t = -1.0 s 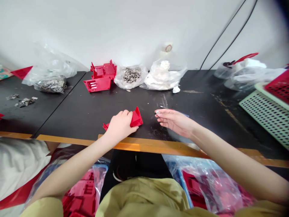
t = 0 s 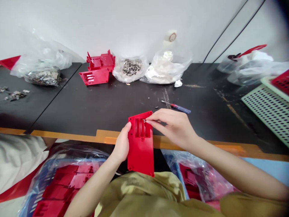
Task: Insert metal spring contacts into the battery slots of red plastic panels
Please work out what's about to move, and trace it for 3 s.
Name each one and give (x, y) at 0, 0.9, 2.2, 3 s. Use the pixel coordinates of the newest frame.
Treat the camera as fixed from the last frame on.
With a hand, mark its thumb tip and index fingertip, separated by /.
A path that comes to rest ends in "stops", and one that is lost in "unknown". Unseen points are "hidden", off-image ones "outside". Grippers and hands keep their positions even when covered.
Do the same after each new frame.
red plastic battery panel: (141, 145) (140, 136) (142, 147) (142, 147)
left hand: (131, 121)/(137, 123) (127, 116)/(137, 119) (136, 125)/(142, 123) (139, 123)/(139, 130)

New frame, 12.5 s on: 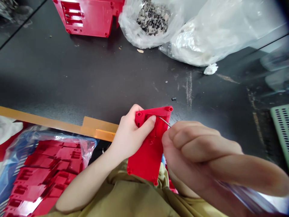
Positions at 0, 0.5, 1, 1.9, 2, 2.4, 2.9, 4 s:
red plastic battery panel: (149, 146) (148, 147) (148, 148) (149, 149) (149, 150) (157, 154) hidden (126, 127)
blue and red screwdriver: (217, 180) (219, 171) (232, 152) (244, 133) (246, 131) (259, 129) hidden (160, 147)
left hand: (154, 116)/(143, 122) (153, 117)/(142, 124) (153, 121)/(143, 125) (154, 115)/(143, 121) (155, 115)/(142, 122) (162, 132)/(146, 135) unknown
right hand: (168, 138)/(218, 173) (163, 145)/(212, 170) unknown

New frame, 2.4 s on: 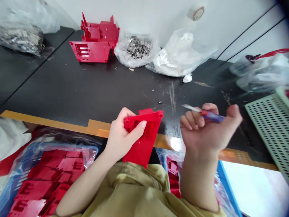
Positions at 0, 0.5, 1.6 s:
red plastic battery panel: (142, 137) hidden (123, 127)
blue and red screwdriver: (205, 114) (216, 113) (149, 139)
right hand: (234, 103)/(210, 111) (234, 122)/(227, 106) (151, 141)/(147, 141)

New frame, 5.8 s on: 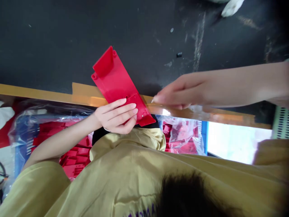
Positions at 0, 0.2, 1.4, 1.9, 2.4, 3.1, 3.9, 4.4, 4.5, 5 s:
red plastic battery panel: (122, 88) (122, 90) (136, 87) (117, 42) (127, 74) (158, 83) (151, 83) (152, 82) (151, 83) (148, 81)
blue and red screwdriver: (158, 99) (212, 51) (224, 45) stops
metal spring contact: hidden hidden hidden hidden hidden (147, 37) (140, 39) (141, 38) (140, 38) (138, 36)
metal spring contact: hidden hidden hidden hidden outside (190, 4) (178, 34) (169, 44) (169, 45) (171, 48)
left hand: (133, 113)/(135, 113) (136, 115)/(139, 119) (138, 104)/(151, 95) unknown
right hand: (155, 94)/(179, 107) (201, 53)/(192, 71) unknown

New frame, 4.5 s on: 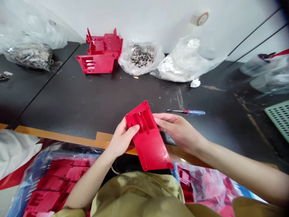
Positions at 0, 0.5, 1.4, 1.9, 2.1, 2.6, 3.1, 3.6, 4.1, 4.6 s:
red plastic battery panel: (148, 137) (147, 136) (148, 137) (148, 139) (147, 139) (148, 140) (151, 142) (143, 142) (142, 145) (139, 142)
metal spring contact: (140, 113) (138, 112) (139, 113) hidden hidden hidden hidden (144, 121) (145, 125) (143, 121)
metal spring contact: (155, 117) (158, 117) (165, 110) (136, 117) (135, 116) (136, 119) hidden hidden hidden hidden
left hand: (141, 124)/(139, 119) (140, 122)/(139, 117) (142, 123)/(139, 119) (143, 128)/(144, 120) (143, 127)/(144, 119) (142, 128)/(144, 118) (144, 126)/(146, 122) (138, 121)/(139, 125) (137, 123)/(133, 125) (136, 120)/(132, 123)
right hand: (153, 118)/(147, 115) (157, 116)/(154, 111) (164, 105)/(165, 105) (138, 115)/(137, 116) (139, 114)/(138, 116) (139, 117)/(140, 117) (139, 117)/(135, 115) (184, 119)/(187, 114) (185, 114)/(187, 111) (187, 112)/(186, 111)

